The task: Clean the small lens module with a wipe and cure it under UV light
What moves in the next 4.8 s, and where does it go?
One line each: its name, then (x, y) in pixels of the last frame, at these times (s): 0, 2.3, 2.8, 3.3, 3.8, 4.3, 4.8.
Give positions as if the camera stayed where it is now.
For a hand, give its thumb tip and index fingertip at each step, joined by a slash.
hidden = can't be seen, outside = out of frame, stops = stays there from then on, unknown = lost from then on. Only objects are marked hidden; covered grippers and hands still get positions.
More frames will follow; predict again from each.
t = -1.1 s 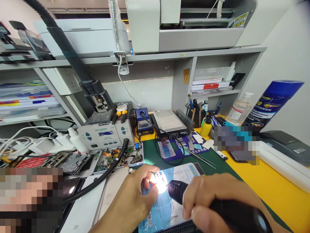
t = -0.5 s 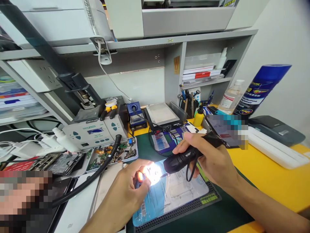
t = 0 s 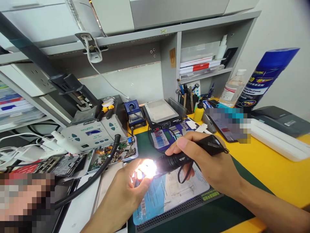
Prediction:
black flashlight: (189, 154) (187, 192) (181, 193) (178, 194) (208, 190) (188, 150) (148, 142)
small lens module with flex cable: (147, 169) (152, 166) (151, 167) (152, 168) (149, 165) (151, 170) (153, 170)
left hand: (153, 171)/(155, 160) (151, 170)/(147, 160) (149, 170)/(148, 167) (150, 173)/(149, 168) (146, 171)/(146, 160) (144, 177)/(150, 163) (154, 179)/(149, 174)
right hand: (178, 138)/(172, 155) (184, 215)/(183, 220) (189, 226)/(182, 222) (186, 228)/(181, 220) (187, 177)/(180, 188) (176, 131)/(176, 147) (117, 122)/(137, 146)

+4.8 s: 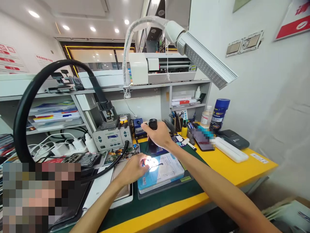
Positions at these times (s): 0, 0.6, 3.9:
black flashlight: (153, 135) (145, 132) hidden
right hand: (143, 125)/(148, 137) (135, 129)/(146, 135) (181, 148)/(183, 150)

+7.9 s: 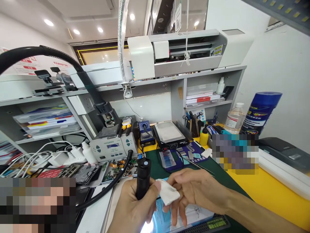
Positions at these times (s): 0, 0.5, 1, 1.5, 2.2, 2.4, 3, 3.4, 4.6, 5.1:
black flashlight: (143, 184) (142, 184) (143, 182) (142, 182) (131, 170) (140, 166) (152, 178) (153, 178) (151, 177) (149, 177)
white wipe: (168, 192) (167, 194) (168, 187) (167, 186) (179, 178) (181, 178) (180, 178) (178, 177) (176, 180) (172, 181)
left hand: (163, 179)/(158, 203) (161, 180)/(159, 203) (167, 183)/(159, 194) (166, 183)/(161, 193) (147, 161)/(150, 179) (156, 159)/(157, 173) (175, 180)/(171, 176) (174, 178)/(171, 182) (172, 175)/(169, 182) (168, 175)/(165, 183)
right hand: (174, 176)/(167, 197) (173, 172)/(172, 201) (171, 192)/(167, 186) (169, 192)/(161, 181) (174, 181)/(175, 184) (175, 177)/(175, 184) (174, 180)/(174, 186) (174, 180)/(171, 183) (174, 176)/(171, 178) (177, 170)/(164, 171)

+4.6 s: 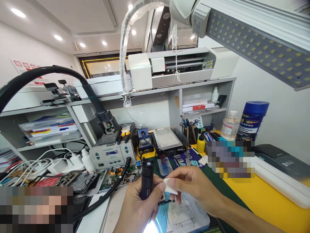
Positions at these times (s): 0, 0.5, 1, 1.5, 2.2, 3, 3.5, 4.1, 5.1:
black flashlight: (147, 184) (145, 183) (143, 183) (149, 186) (137, 185) (138, 182) (144, 189) (152, 196) (156, 197)
white wipe: (170, 186) (166, 187) (167, 188) (168, 184) (163, 186) (164, 189) (167, 205) (167, 214) (173, 216)
left hand: (166, 181)/(165, 188) (163, 181)/(160, 190) (161, 181)/(156, 184) (167, 184)/(161, 190) (154, 173)/(151, 182) (157, 175)/(152, 185) (162, 186)/(156, 196) (168, 202)/(163, 209) (173, 204)/(167, 209)
right hand: (168, 182)/(166, 185) (171, 176)/(159, 178) (169, 178)/(168, 188) (171, 172)/(168, 188) (172, 176)/(174, 187) (177, 186)/(168, 182) (180, 214)/(173, 211) (169, 205)/(168, 202) (171, 204)/(175, 202)

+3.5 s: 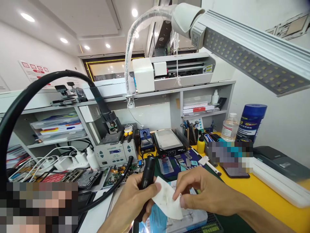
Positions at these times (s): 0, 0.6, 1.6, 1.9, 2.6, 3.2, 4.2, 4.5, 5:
black flashlight: (146, 184) (153, 190) (157, 191) (149, 181) (145, 183) (150, 184) (154, 191) (154, 190) (151, 188)
white wipe: (168, 198) (167, 206) (173, 208) (166, 187) (167, 189) (167, 190) (170, 184) stops
left hand: (163, 181)/(157, 190) (168, 196)/(164, 202) (173, 198)/(167, 203) (166, 179)/(160, 188) (164, 181)/(159, 186) (168, 186)/(164, 196) (168, 189)/(166, 195) (168, 190)/(168, 191) (166, 189)/(166, 190)
right hand: (179, 206)/(172, 203) (169, 198)/(168, 195) (171, 196)/(175, 196) (171, 189)/(166, 189) (173, 186)/(168, 191) (181, 195)/(170, 203) (172, 184)/(171, 186) (176, 186)/(170, 183) (173, 185)/(167, 185)

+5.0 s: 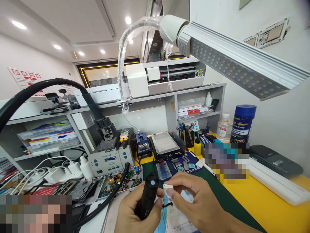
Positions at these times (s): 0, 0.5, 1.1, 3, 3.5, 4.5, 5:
black flashlight: (147, 197) (147, 195) (152, 196) hidden (112, 191) (103, 192) (92, 188)
white wipe: (168, 192) (164, 198) (169, 196) hidden (201, 135) (137, 156) (151, 154)
small yellow bottle with black top: (197, 147) (197, 147) (197, 147) (198, 150) (197, 147) (112, 167) (108, 166)
left hand: (162, 197)/(163, 198) (165, 192)/(159, 201) (171, 194)/(167, 207) unknown
right hand: (169, 193)/(164, 192) (163, 201)/(156, 196) (166, 191)/(166, 200) (195, 138)/(196, 135) (196, 137)/(198, 140) (130, 154)/(129, 154) (145, 155)/(148, 161)

